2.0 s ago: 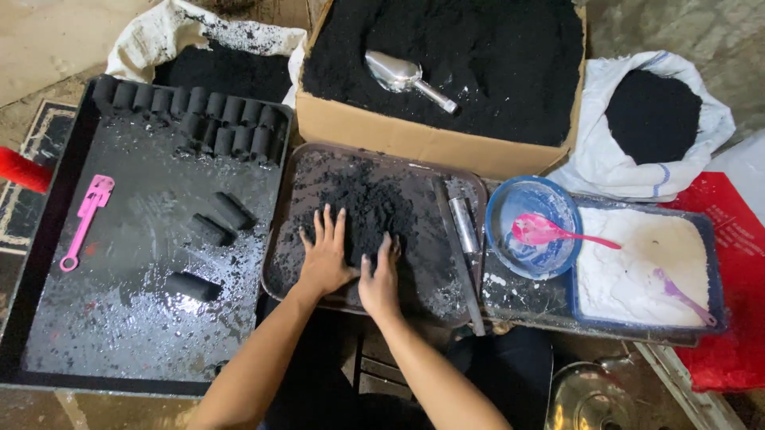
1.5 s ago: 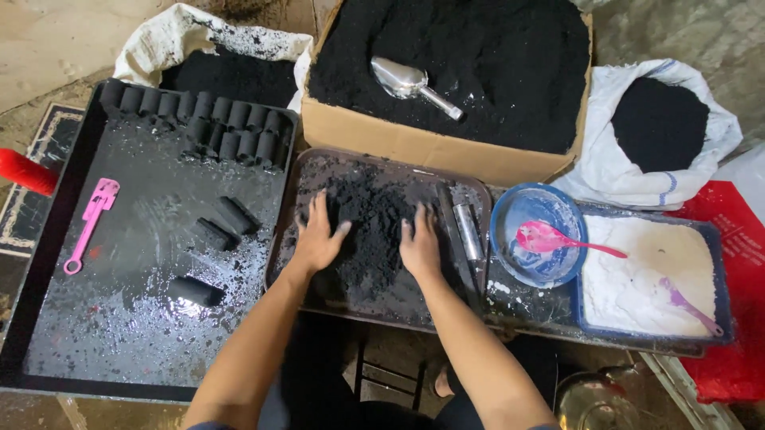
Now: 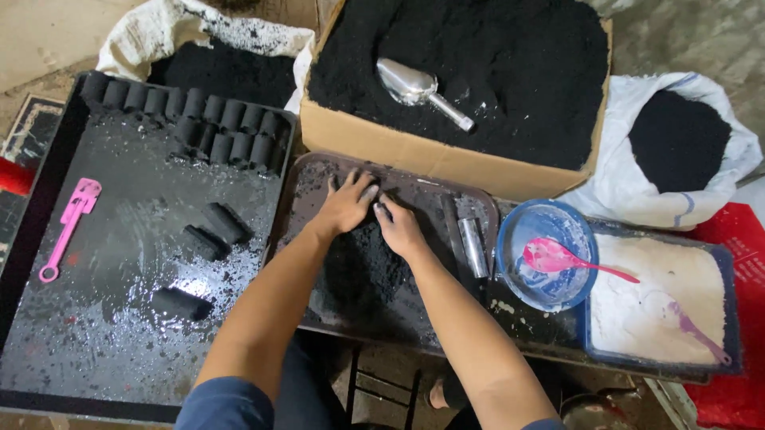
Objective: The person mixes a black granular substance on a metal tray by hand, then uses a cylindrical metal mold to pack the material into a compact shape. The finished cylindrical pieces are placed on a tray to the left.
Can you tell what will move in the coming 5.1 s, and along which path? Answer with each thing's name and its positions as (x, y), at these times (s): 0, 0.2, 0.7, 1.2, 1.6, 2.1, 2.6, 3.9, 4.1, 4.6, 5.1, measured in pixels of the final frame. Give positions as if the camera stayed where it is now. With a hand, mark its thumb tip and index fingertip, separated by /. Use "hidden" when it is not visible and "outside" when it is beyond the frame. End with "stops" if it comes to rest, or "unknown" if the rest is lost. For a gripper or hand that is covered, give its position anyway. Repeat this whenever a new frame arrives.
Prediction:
cylindrical metal mold: (473, 247) (473, 247) (473, 247) (473, 247) (473, 247) (473, 247) (473, 247) (473, 247) (473, 247) (473, 247) (467, 231)
pile of black granular mixture: (365, 253) (370, 254) (365, 258) (365, 259) (353, 248) (358, 242) (359, 240) (354, 237) (352, 241) (359, 246) (362, 242)
left hand: (378, 183)/(377, 179) (374, 189)/(379, 185) (348, 201)/(353, 191) (344, 213)/(350, 199) (318, 317)/(321, 230) (344, 302)/(334, 230) (342, 299)/(334, 224) (327, 231)/(335, 227) (328, 231)/(337, 217) (337, 266)/(342, 237) (360, 297)/(369, 279)
right hand: (376, 204)/(380, 194) (379, 205)/(379, 194) (362, 201)/(358, 190) (364, 212)/(361, 200) (381, 305)/(379, 250) (359, 299)/(368, 247) (354, 297)/(371, 244) (370, 242)/(371, 232) (368, 239)/(371, 233) (387, 262)/(379, 236) (469, 245)/(476, 230)

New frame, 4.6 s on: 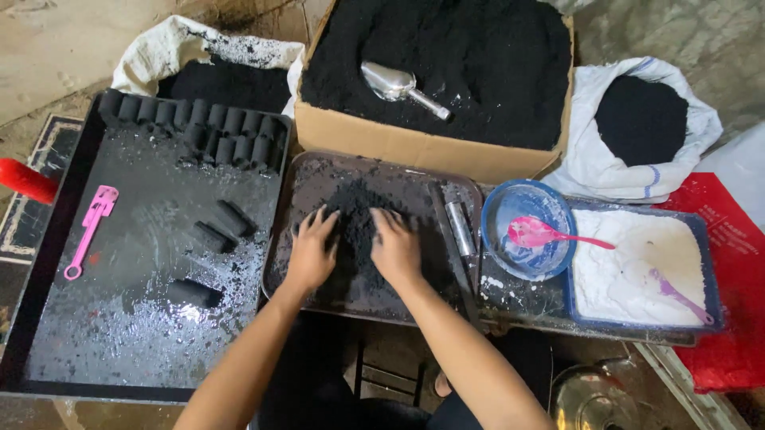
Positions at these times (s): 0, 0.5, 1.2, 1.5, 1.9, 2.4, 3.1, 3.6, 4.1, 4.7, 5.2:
cylindrical metal mold: (460, 228) (455, 211) (453, 211) (425, 246) (423, 266) (421, 261) (414, 261) (427, 270) (453, 254) (428, 266) (430, 268)
left hand: (335, 239)/(338, 214) (358, 269)/(365, 252) (362, 289)/(369, 268) (388, 276)/(394, 259) (407, 265)/(409, 261) (397, 265)/(399, 264) (414, 262)/(388, 242) (434, 282)/(427, 253) (409, 254)/(406, 227) (392, 272)/(394, 247) (430, 283)/(429, 254)
right hand: (380, 236)/(372, 211) (456, 222)/(462, 209) (445, 228)/(461, 204) (421, 267)/(438, 239) (431, 287)/(436, 262) (450, 281)/(454, 278) (432, 281)/(433, 276) (450, 286)/(454, 268) (454, 262)/(464, 240) (425, 275)/(433, 250) (427, 281)/(435, 253)

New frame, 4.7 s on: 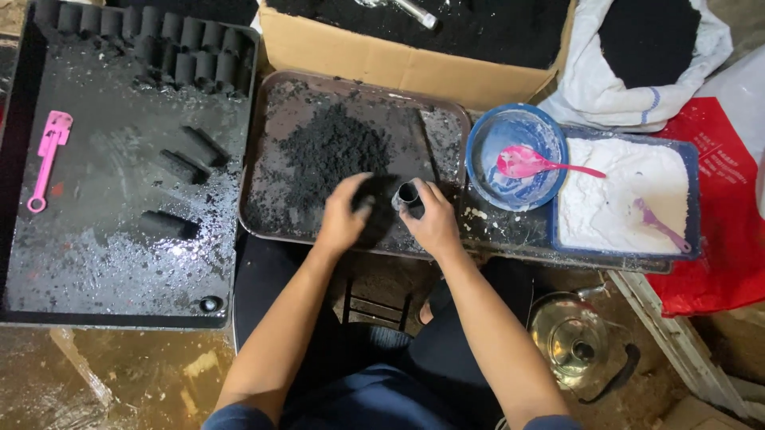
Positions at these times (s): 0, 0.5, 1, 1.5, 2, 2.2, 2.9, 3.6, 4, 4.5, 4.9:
cylindrical metal mold: (408, 197) (410, 199) (373, 206) (404, 195) stops
left hand: (370, 202)/(371, 175) (409, 214)/(409, 184) (388, 209)/(394, 190) (395, 202)/(398, 179) (365, 214)/(372, 190) (331, 184)/(319, 142) (320, 172)/(324, 161) (327, 207)/(333, 183) (321, 189)/(334, 175) (388, 175)/(398, 166) (409, 186)/(414, 192)
right hand: (404, 205)/(412, 179) (406, 211)/(414, 182) (365, 208)/(360, 186) (404, 212)/(413, 191) (393, 207)/(403, 194) (393, 209)/(403, 196) (396, 208)/(408, 192) (400, 207)/(410, 191) stops

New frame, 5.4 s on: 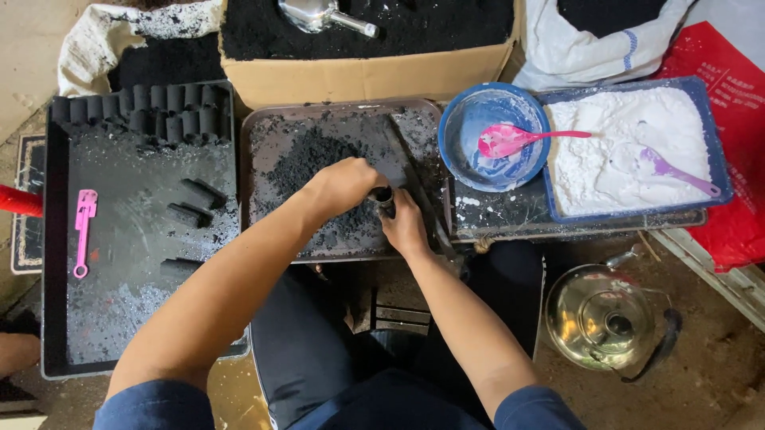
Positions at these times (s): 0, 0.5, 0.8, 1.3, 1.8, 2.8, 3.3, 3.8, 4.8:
pile of black granular mixture: (312, 166) (312, 166) (312, 166) (312, 166) (312, 166) (319, 169) (313, 178) (307, 176) (292, 170)
left hand: (370, 191)/(371, 197) (379, 187)/(376, 195) (371, 185)/(373, 194) (374, 188)/(383, 196) (369, 183)/(379, 192) (343, 208)/(323, 171) (342, 228)/(331, 202) (323, 211)/(324, 194) (368, 187)/(378, 195)

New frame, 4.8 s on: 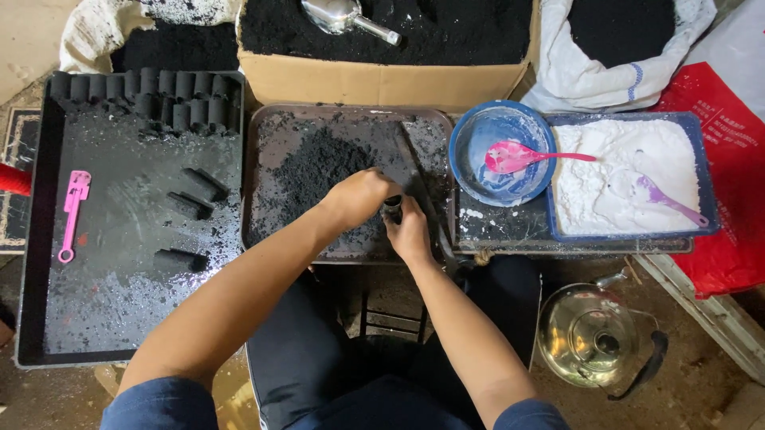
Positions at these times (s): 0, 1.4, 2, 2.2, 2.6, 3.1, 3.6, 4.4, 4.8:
left hand: (382, 193)/(391, 201) (385, 194)/(391, 198) (383, 192)/(391, 198) (383, 194)/(402, 193) (331, 187)/(328, 156) (320, 212)/(290, 203) (336, 242)/(312, 212) (356, 194)/(364, 185) (373, 185)/(388, 186)

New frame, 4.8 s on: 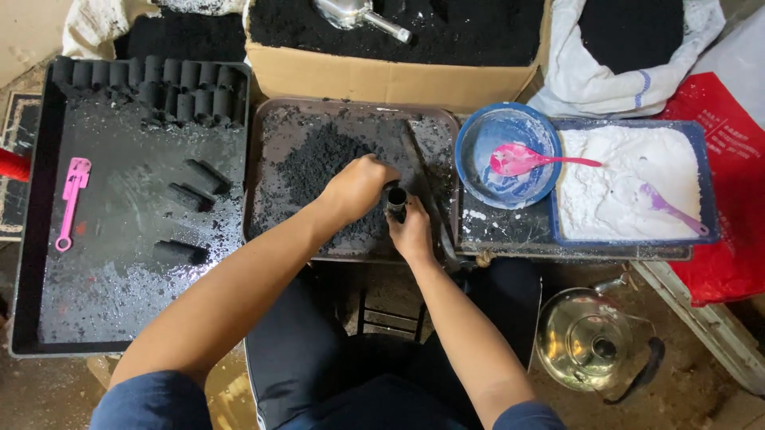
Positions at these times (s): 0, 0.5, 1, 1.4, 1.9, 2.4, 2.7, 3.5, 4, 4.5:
left hand: (378, 183)/(393, 184) (386, 190)/(390, 196) (383, 188)/(389, 193) (388, 192)/(392, 195) (385, 189)/(390, 194) (390, 194)/(401, 197) (390, 193)/(396, 200) (361, 186)/(362, 158) (363, 230)/(317, 201) (332, 223)/(316, 197)

